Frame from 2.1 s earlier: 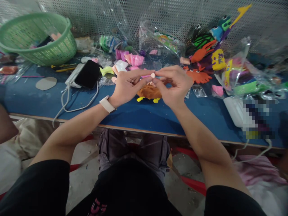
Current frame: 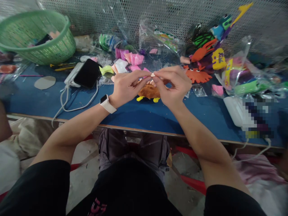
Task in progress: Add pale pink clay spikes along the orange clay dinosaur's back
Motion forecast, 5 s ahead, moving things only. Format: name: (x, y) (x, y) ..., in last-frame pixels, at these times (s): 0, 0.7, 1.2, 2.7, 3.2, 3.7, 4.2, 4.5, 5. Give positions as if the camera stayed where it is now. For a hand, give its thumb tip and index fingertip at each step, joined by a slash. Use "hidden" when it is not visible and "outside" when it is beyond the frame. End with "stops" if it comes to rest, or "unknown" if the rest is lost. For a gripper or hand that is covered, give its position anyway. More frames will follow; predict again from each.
left hand: (150, 79)/(150, 75) (150, 80)/(150, 75) (150, 79)/(148, 76) (154, 80)/(153, 80) (154, 81)/(152, 83) (153, 78)/(152, 81) (150, 73)/(148, 82) (151, 76)/(149, 82) (151, 76)/(149, 82)

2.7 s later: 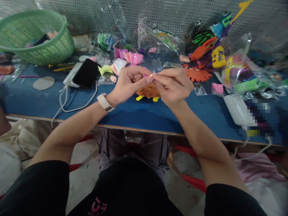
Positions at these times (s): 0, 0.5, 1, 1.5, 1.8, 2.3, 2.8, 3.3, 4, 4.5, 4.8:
left hand: (153, 79)/(152, 79) (153, 80)/(152, 82) (152, 77)/(151, 81) (149, 72)/(147, 81) (150, 75)/(148, 82) (150, 75)/(148, 81) (150, 73)/(144, 80) (150, 74)/(146, 80) (151, 73)/(146, 79) (151, 73)/(147, 79) (148, 66)/(147, 78)

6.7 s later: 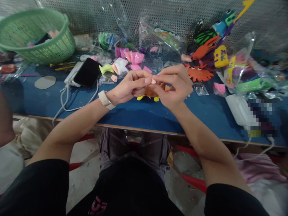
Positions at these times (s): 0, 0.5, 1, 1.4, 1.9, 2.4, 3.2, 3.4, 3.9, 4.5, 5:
small pale pink clay spike: (153, 82) (153, 81) (155, 84) (154, 83) (154, 82) (155, 80) (161, 81) (161, 79) (158, 81) (157, 82) (157, 82)
left hand: (153, 77)/(151, 83) (153, 77)/(151, 83) (155, 83)/(151, 86) (154, 82)/(151, 87) (155, 82)/(151, 86) (155, 81)/(152, 85) (168, 134)/(162, 131) (169, 134)/(168, 137) (165, 138)/(167, 136) stops
right hand: (149, 84)/(149, 77) (148, 86)/(150, 75) (152, 90)/(146, 79) (144, 90)/(148, 80) (147, 86)/(150, 79) (150, 86)/(148, 78) (158, 82)/(158, 81) (159, 81)/(158, 80) (155, 82)/(156, 82) stops

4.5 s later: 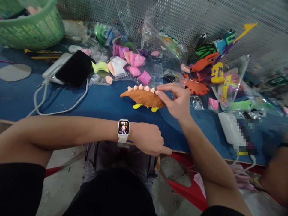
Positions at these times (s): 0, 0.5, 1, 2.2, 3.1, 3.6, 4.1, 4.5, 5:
pale pink clay lump: (109, 80) (109, 80) (109, 80) (109, 80) (120, 76) (141, 120) (140, 117) (134, 115) hidden
small pale pink clay piece: hidden hidden hidden hidden hidden hidden hidden (151, 117) (160, 112)
left hand: (159, 153)/(163, 151) (159, 152)/(162, 150) (159, 151)/(161, 150) (153, 109)/(164, 99) (124, 77)/(120, 77) (148, 125)/(140, 122) (148, 125)/(145, 118) (142, 111)/(137, 114) unknown
right hand: (157, 91)/(156, 91) (156, 92)/(155, 91) (155, 93)/(155, 93) (150, 111)/(151, 106) (150, 123)/(151, 123) (148, 120)/(145, 120) (147, 120)/(145, 118) (153, 118)/(149, 117) (159, 119)/(158, 107)

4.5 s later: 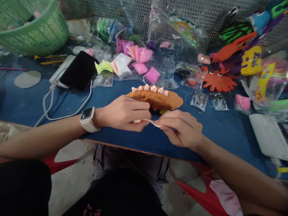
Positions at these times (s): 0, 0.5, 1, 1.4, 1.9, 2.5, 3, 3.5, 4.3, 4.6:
pale pink clay lump: (138, 121) hidden hidden hidden (139, 84) stops
small pale pink clay piece: (157, 125) (169, 122) (174, 123) (171, 119) (170, 116) (159, 118) (158, 123) (165, 120) (157, 119) (164, 119)
right hand: (160, 126)/(154, 125) (167, 130)/(165, 116) (169, 123)/(160, 118) (164, 119)/(160, 120) (163, 121)/(166, 108) (155, 123)/(155, 117) (157, 124)/(157, 122) (166, 117)/(165, 115) (159, 120)/(155, 117) unknown

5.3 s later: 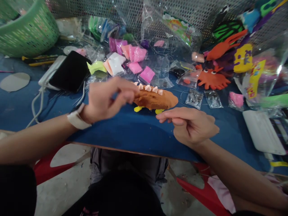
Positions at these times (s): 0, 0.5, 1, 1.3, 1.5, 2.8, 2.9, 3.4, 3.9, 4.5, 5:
pale pink clay lump: (134, 84) (134, 84) (132, 83) (131, 82) (130, 82) (113, 88) stops
small pale pink clay piece: (176, 119) (172, 123) hidden hidden hidden hidden (172, 123) (160, 118) (151, 115) stops
left hand: (134, 93)/(137, 95) (130, 82)/(134, 78) (127, 87)/(136, 85) (129, 85)/(136, 83) (129, 83)/(132, 81) (124, 98)/(122, 94) (122, 93)/(124, 89) (150, 128)/(156, 126) (148, 119)/(152, 116) (150, 119)/(154, 116) (152, 118)/(152, 116)
right hand: (164, 119)/(159, 115) (161, 126)/(160, 122) (158, 127)/(158, 123) (159, 126)/(158, 121) (159, 127)/(159, 122) (162, 129)/(160, 121) (161, 125)/(158, 119) (150, 129)/(153, 127) (151, 120)/(152, 117) (151, 118)/(151, 117) (151, 117)/(151, 115)

